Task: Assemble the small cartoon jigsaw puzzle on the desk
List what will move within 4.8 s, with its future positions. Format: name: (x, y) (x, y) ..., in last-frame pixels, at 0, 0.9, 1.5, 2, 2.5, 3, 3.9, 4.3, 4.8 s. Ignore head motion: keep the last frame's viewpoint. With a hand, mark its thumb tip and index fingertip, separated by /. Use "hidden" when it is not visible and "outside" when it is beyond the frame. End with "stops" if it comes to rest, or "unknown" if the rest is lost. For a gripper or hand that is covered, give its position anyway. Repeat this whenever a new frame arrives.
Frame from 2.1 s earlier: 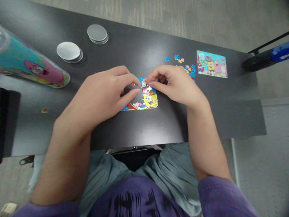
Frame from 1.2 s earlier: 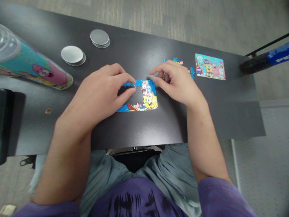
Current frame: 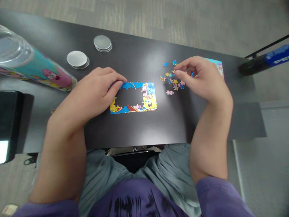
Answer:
pale pink and blue puzzle piece: (174, 72) (179, 85) hidden hidden hidden hidden hidden hidden hidden
pink puzzle piece: (176, 87) (176, 87) (172, 88) (151, 92) (133, 102) (132, 103) (132, 99) (134, 98) (134, 98)
left hand: (121, 81)/(126, 85) (123, 77)/(124, 82) (122, 77)/(125, 82) (124, 82)/(129, 84) (126, 87)/(129, 86) (127, 88)/(128, 87) (133, 103)/(130, 96) (133, 101)/(132, 98) (132, 102)/(129, 99)
right hand: (173, 73)/(173, 75) (179, 86)/(180, 85) (174, 92)/(175, 88) (152, 92)/(157, 92) (134, 101)/(138, 102) (131, 106)/(138, 103) (129, 104)/(136, 94) (132, 98)/(138, 90) (131, 92)/(137, 86)

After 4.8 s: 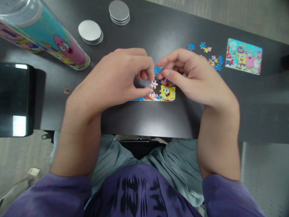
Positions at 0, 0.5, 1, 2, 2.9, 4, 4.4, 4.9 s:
pink puzzle piece: (154, 84) (152, 87) (153, 92) stops
left hand: (151, 89)/(147, 85) (152, 91)/(148, 87) (148, 90)/(146, 89) (146, 86)/(147, 88) (147, 75)/(140, 80) (141, 77)/(138, 79) stops
right hand: (152, 76)/(158, 70) (147, 92)/(152, 79) (152, 94)/(155, 86) (160, 77)/(164, 72) (204, 78)/(209, 78) (229, 58)/(232, 57) (225, 65)/(228, 62) (211, 80)/(215, 77)

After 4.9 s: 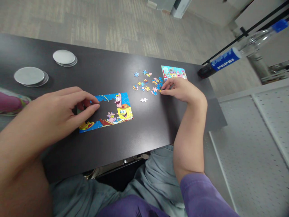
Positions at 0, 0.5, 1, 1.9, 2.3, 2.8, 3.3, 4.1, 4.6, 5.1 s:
blue and orange puzzle piece: (160, 91) (160, 91) (160, 91) (97, 107) (94, 109) (94, 115) (98, 113) (103, 114) (106, 115) (100, 113)
left hand: (94, 105)/(94, 106) (93, 105)/(93, 106) (94, 104)/(96, 106) (94, 111)/(101, 111) (91, 112)/(95, 116) (80, 113)/(89, 113) (81, 113)/(85, 114) (83, 110)/(87, 112) (80, 109)/(87, 111) (83, 109)/(91, 111)
right hand: (161, 94)/(162, 91) (161, 95)/(162, 92) (166, 94)/(162, 93) (93, 109)/(96, 101) (89, 112)/(93, 104) (92, 112)/(94, 114) (90, 115)/(95, 113) (95, 117)/(100, 107) (101, 118)/(102, 111) (90, 113)/(98, 106)

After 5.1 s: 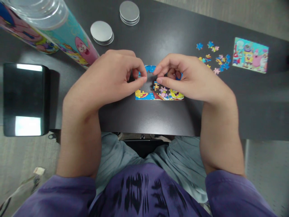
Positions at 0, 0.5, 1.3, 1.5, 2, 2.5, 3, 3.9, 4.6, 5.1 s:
blue and orange puzzle piece: (156, 86) (154, 81) (143, 70) (143, 68) (145, 69) (145, 69) (146, 69) (148, 73) stops
yellow multicolored puzzle piece: hidden hidden (188, 66) (188, 66) (189, 66) (190, 67) (190, 70) (157, 87) stops
left hand: (144, 77)/(144, 82) (145, 78)/(146, 81) (142, 66)/(137, 71) (143, 64)/(137, 69) (146, 68)/(138, 72) (145, 67)/(139, 72) (144, 65)/(139, 71) (150, 71)/(143, 76) (148, 73)/(144, 77) (151, 72)/(143, 77)
right hand: (150, 83)/(154, 77) (150, 78)/(153, 75) (214, 60)/(213, 55) (205, 63)/(203, 58) (192, 69)/(191, 67) (190, 71)/(193, 68) (185, 76)/(192, 68) (159, 89)/(157, 88) stops

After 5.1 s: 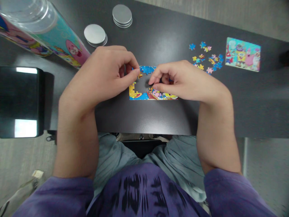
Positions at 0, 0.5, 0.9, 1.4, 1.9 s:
right hand: (152, 91)/(151, 88) (152, 96)/(154, 91) (151, 97)/(156, 92) (149, 89)/(147, 86) (150, 91)/(151, 85)

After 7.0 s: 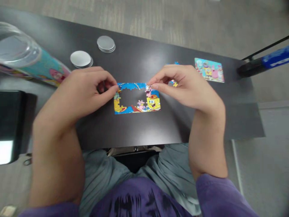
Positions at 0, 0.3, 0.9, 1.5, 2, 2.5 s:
blue and orange puzzle piece: (119, 90) (119, 91) (121, 92) (122, 92) (125, 97) (125, 96)
pink and orange puzzle piece: (148, 89) (135, 99) (136, 102) stops
left hand: (115, 87)/(115, 90) (118, 88)/(116, 91) (119, 89)/(119, 92) (121, 89)/(121, 91) (123, 95)/(121, 98) (123, 93)/(122, 97)
right hand: (150, 88)/(150, 89) (135, 101)/(136, 98) (132, 103)/(136, 97) (131, 102)/(134, 96) (133, 103)/(134, 98) (134, 104)/(132, 96)

